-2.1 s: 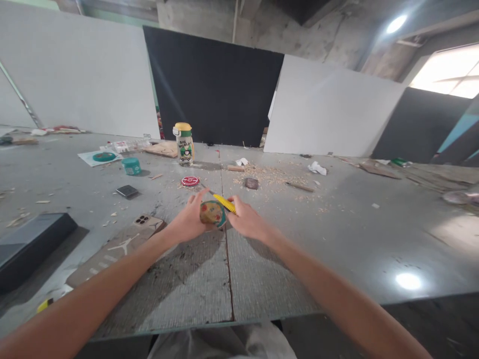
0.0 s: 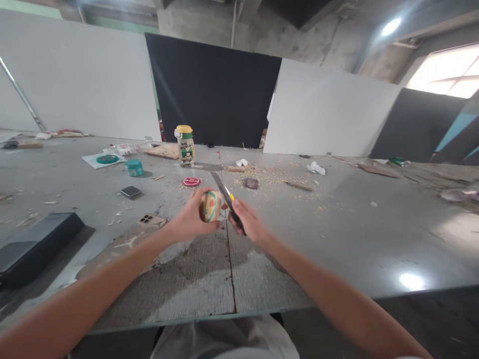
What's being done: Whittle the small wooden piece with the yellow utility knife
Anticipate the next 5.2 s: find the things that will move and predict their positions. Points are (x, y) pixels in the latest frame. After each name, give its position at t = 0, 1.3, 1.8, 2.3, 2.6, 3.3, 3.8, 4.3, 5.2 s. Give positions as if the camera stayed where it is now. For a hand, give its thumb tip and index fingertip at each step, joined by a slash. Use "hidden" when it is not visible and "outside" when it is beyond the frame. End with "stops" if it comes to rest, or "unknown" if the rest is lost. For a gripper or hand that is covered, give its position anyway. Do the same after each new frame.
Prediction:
round painted wooden disc: (211, 206) hidden (200, 202) (198, 203) (201, 203) (199, 204) (199, 203) (199, 203) (201, 209)
yellow utility knife: (229, 200) (230, 206) (227, 211) (237, 199) (226, 211) (237, 200) (230, 210) (239, 199) (248, 196)
right hand: (231, 201)/(225, 212) (231, 212)/(234, 206) (228, 218)/(230, 209) (238, 204)/(240, 198) (226, 218)/(229, 212) (239, 206)/(241, 200) (230, 217)/(232, 208) (241, 205)/(243, 198) (245, 203)/(247, 197)

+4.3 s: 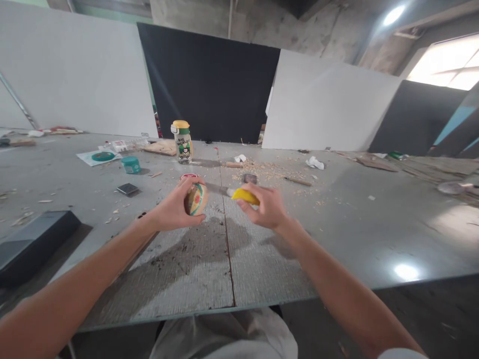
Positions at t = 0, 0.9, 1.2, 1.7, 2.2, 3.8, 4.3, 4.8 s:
yellow utility knife: (237, 194) (246, 191) (226, 211) (227, 209) (244, 188) (219, 216) (225, 204) (229, 204)
left hand: (204, 215)/(207, 183) (202, 221)/(209, 188) (204, 220)/(210, 187) (207, 221)/(210, 188) (205, 216)/(206, 184) (211, 226)/(215, 200) (202, 222)/(213, 196) (209, 216)/(212, 189)
right hand: (239, 201)/(241, 194) (243, 198)/(245, 193) (226, 219)/(230, 213) (226, 217)/(230, 208) (244, 193)/(246, 187) (218, 225)/(219, 215) (232, 208)/(234, 198) (224, 210)/(228, 202)

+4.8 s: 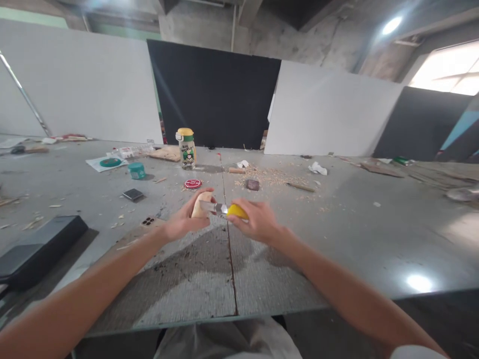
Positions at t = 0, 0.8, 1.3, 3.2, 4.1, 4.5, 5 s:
round painted wooden disc: (203, 205) (206, 210) (206, 216) (207, 213) (207, 211) (201, 214) (205, 211)
yellow utility knife: (232, 210) (227, 218) (253, 190) (223, 222) (225, 221) (250, 192) (225, 222)
left hand: (211, 222)/(215, 195) (217, 228)/(217, 201) (213, 235)/(220, 204) (211, 234)/(220, 205) (212, 235)/(222, 207) (207, 230)/(215, 200) (213, 231)/(221, 208)
right hand: (227, 216)/(231, 209) (224, 225)/(232, 218) (248, 197)/(252, 194) (218, 230)/(223, 219) (220, 228)/(227, 219) (245, 197)/(249, 196) (220, 230)/(228, 224)

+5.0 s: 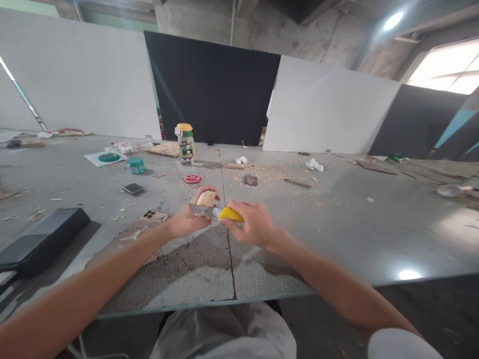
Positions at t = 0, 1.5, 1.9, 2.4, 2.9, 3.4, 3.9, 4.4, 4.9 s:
yellow utility knife: (225, 213) (224, 213) (255, 181) (225, 212) (230, 203) (230, 206) (221, 213) (227, 208) (227, 205)
left hand: (213, 222)/(220, 200) (209, 223)/(217, 196) (205, 218)/(213, 189) (208, 220)/(215, 193) (206, 215)/(210, 186) (209, 220)/(216, 191) unknown
right hand: (219, 220)/(227, 216) (220, 220)/(228, 214) (248, 186)/(254, 186) (220, 219)/(230, 215) (228, 207)/(236, 202) (225, 211)/(232, 209) (220, 216)/(226, 208) (225, 215)/(230, 210) (228, 207)/(232, 202)

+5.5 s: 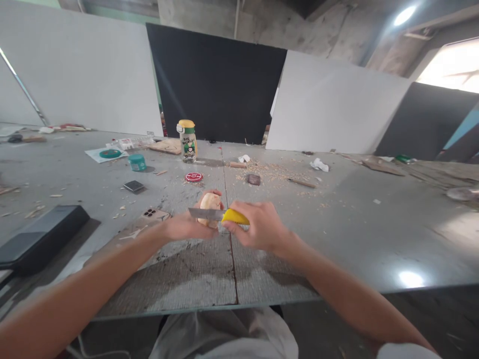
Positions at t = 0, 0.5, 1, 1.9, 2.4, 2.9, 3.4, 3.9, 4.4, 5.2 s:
yellow utility knife: (228, 215) (243, 195) (229, 214) (230, 214) (258, 182) (228, 215) (253, 190) (228, 212) (236, 201) (248, 188)
left hand: (218, 235)/(228, 206) (214, 235)/(223, 204) (213, 228)/(219, 195) (210, 226)/(219, 196) (208, 223)/(215, 195) unknown
right hand: (224, 223)/(230, 217) (241, 200)/(247, 198) (226, 221)/(235, 217) (227, 220)/(237, 217) (250, 190)/(256, 190) (224, 221)/(233, 217) (248, 193)/(254, 194) (225, 218)/(231, 211) (237, 204)/(231, 189) (249, 192)/(243, 178)

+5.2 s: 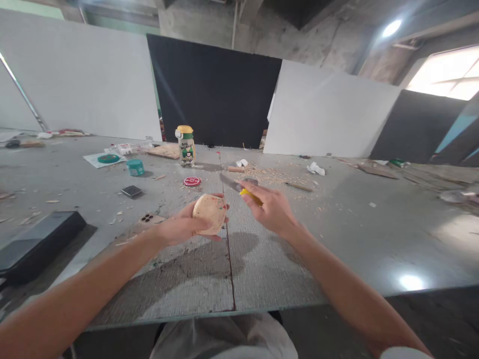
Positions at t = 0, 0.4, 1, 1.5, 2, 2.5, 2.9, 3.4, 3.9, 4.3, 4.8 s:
round painted wooden disc: (210, 214) (211, 210) (206, 210) (207, 209) (207, 208) (208, 211) (207, 208) (207, 207) (204, 204) stops
yellow utility knife: (245, 192) (223, 215) (251, 188) (222, 213) (231, 201) (226, 208) (233, 200) (223, 209) (231, 204) (233, 198) (222, 213)
left hand: (213, 225)/(224, 198) (216, 224)/(224, 200) (210, 218)/(218, 193) (216, 221)/(222, 197) (216, 222)/(221, 196) (213, 223)/(221, 195) (214, 223)/(220, 194) (216, 220)/(222, 201) (213, 218)/(215, 189) (213, 217)/(217, 198) unknown
right hand: (246, 197)/(240, 182) (224, 221)/(216, 206) (250, 191)/(245, 179) (223, 218)/(217, 203) (233, 207)/(227, 194) (232, 207)/(226, 193) (234, 205)/(228, 192) (224, 214)/(218, 198) (232, 208)/(226, 195) (240, 200)/(235, 185) (223, 218)/(216, 204)

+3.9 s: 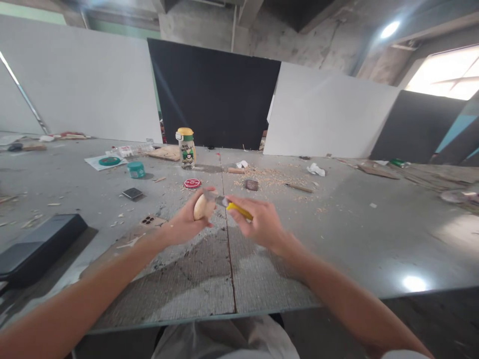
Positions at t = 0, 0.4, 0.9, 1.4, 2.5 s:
yellow utility knife: (232, 206) (234, 200) (222, 215) (222, 214) (246, 191)
left hand: (213, 220)/(216, 191) (213, 219)/(218, 200) unknown
right hand: (233, 210)/(226, 196) (240, 202)/(235, 187) (224, 220)/(217, 206) (224, 218)/(219, 204) (247, 196)/(242, 183)

